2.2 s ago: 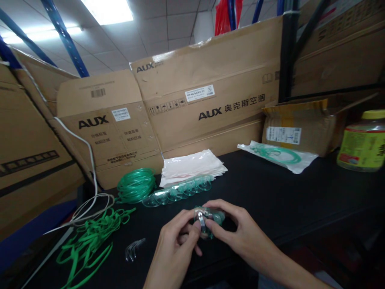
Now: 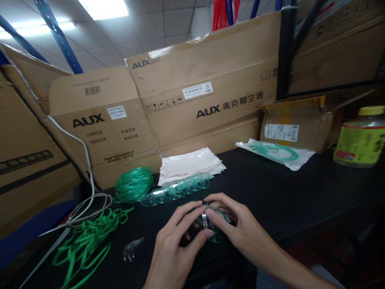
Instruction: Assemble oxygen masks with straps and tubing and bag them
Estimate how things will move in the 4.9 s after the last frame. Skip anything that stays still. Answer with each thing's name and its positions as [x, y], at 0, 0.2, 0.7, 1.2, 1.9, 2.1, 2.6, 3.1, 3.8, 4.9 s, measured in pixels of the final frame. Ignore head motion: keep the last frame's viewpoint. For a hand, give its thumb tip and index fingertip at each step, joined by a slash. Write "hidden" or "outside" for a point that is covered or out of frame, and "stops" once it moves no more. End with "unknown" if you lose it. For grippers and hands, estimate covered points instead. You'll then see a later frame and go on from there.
clear green oxygen mask: [214, 222] [212, 224] [206, 220] [204, 221] [201, 224] [201, 225] [204, 209] [211, 167] [208, 179] [209, 176]
metal nose clip: [205, 220] [203, 220] [193, 221] [188, 225] [143, 245] [138, 245] hidden hidden hidden hidden
left hand: [205, 228]/[207, 210] [204, 227]/[206, 211] [194, 230]/[196, 211] [186, 231]/[188, 216] [145, 254]/[150, 231] [139, 257]/[145, 234] [171, 228]/[176, 211] [198, 180]/[198, 174] stops
right hand: [205, 210]/[202, 203] [204, 214]/[203, 208] [203, 230]/[196, 214] [201, 224]/[198, 221] [201, 228]/[197, 221] [201, 229]/[197, 222] [203, 216]/[198, 207] [210, 170]/[207, 162] [210, 180]/[201, 174] [211, 176]/[203, 170]

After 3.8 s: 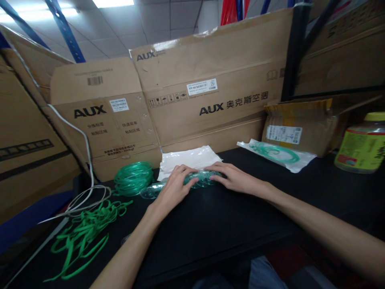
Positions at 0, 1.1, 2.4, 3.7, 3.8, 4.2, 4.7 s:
white packaging pouch: [277, 155] [277, 155] [249, 135] [181, 143] [180, 143] [180, 143] [184, 146]
coil of green tubing: [281, 155] [281, 155] hidden [192, 141] [191, 142] [193, 144] [196, 146]
clear green oxygen mask: [259, 148] [259, 148] hidden [167, 135] [166, 135] [167, 135] [171, 138]
green elastic strap: hidden hidden hidden [180, 137] [180, 137] [182, 139] [187, 143]
left hand: [198, 179]/[199, 173] [198, 179]/[200, 171] [225, 166]/[224, 162] [180, 153]/[177, 157] [180, 153]/[176, 157] [181, 155]/[178, 156] [181, 150]/[181, 149]
right hand: [210, 178]/[201, 171] [211, 174]/[204, 167] [242, 111]/[240, 116] [212, 137]/[211, 140] [212, 138]/[210, 140] [210, 140]/[210, 141] [208, 142]/[206, 145]

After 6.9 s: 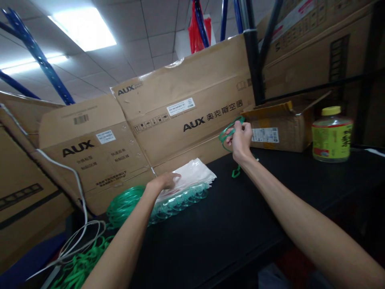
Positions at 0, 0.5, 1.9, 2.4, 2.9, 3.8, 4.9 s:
coil of green tubing: [232, 132] [234, 134] [266, 191] [265, 191] [258, 212] [238, 210] [238, 210]
clear green oxygen mask: [233, 144] [235, 143] [226, 180] [224, 182] [215, 228] [207, 224] [207, 227]
green elastic strap: [236, 171] [239, 171] [228, 190] [229, 193] [250, 256] [235, 256] [230, 267]
left hand: [181, 182]/[180, 178] [194, 174]/[191, 170] [198, 195]/[202, 188] [207, 206]/[214, 203] [235, 237]/[234, 216] [225, 227]/[226, 220] [221, 229]/[223, 224]
right hand: [238, 118]/[239, 126] [237, 116]/[239, 123] [269, 177]/[272, 176] [249, 203]/[251, 202] [276, 228]/[262, 218] [234, 230]/[225, 207] [229, 230]/[223, 229]

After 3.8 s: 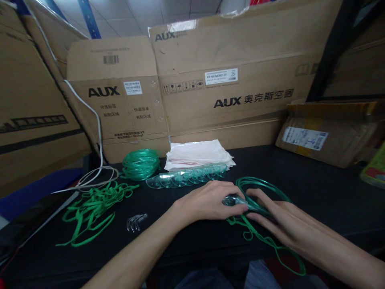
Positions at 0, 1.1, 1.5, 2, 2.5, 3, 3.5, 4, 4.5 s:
coil of green tubing: [263, 199] [267, 199] [264, 199] [265, 199] [264, 199] [270, 189] [228, 153] [210, 169] [207, 166]
clear green oxygen mask: [232, 201] [233, 204] [235, 209] [231, 210] [231, 207] [217, 195] [211, 200] stops
green elastic strap: [265, 239] [258, 247] [264, 242] [260, 251] [260, 240] [244, 214] [241, 221] stops
left hand: [248, 209]/[247, 204] [244, 210]/[244, 206] [241, 214]/[235, 204] [242, 213]/[241, 211] [232, 209]/[232, 200] [227, 203]/[227, 191] [218, 151]/[216, 149] [205, 156]/[207, 136] [199, 152]/[198, 144]
right hand: [255, 215]/[246, 192] [251, 214]/[241, 211] [252, 215]/[243, 217] [252, 217]/[244, 215] [252, 211]/[242, 213] [262, 202]/[249, 186] [231, 116]/[229, 131] [207, 141]/[208, 154] [207, 139]/[202, 148]

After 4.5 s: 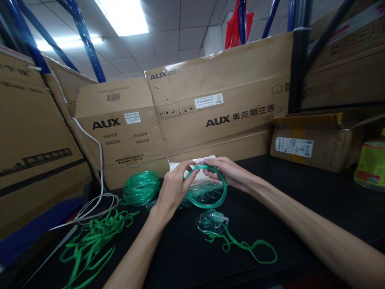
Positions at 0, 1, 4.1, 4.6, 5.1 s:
coil of green tubing: [205, 186] [206, 188] [142, 181] stops
clear green oxygen mask: [212, 222] [212, 222] [210, 225] [207, 219] [207, 206]
green elastic strap: [245, 245] [245, 245] [245, 245] [221, 235] [219, 225]
left hand: [196, 172]/[194, 164] [194, 174]/[198, 164] [229, 236]/[228, 220] [215, 226]/[221, 212] [221, 217]/[217, 199]

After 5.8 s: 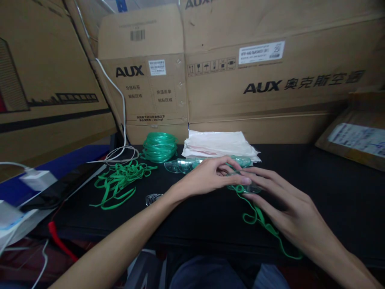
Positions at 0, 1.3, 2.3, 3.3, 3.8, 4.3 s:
clear green oxygen mask: [242, 178] [247, 183] [252, 184] [254, 178] stops
green elastic strap: [262, 219] [238, 221] [264, 228] [255, 218] [237, 216] [230, 220]
left hand: [253, 183]/[244, 175] [238, 187]/[235, 197] [250, 188]/[247, 194] [253, 192]/[247, 196] [249, 188]/[246, 192] [246, 195]/[242, 198]
right hand: [249, 194]/[240, 180] [249, 191]/[241, 179] [254, 187]/[246, 175] [254, 188]/[249, 164] [252, 190]/[254, 166] [249, 189]/[251, 166]

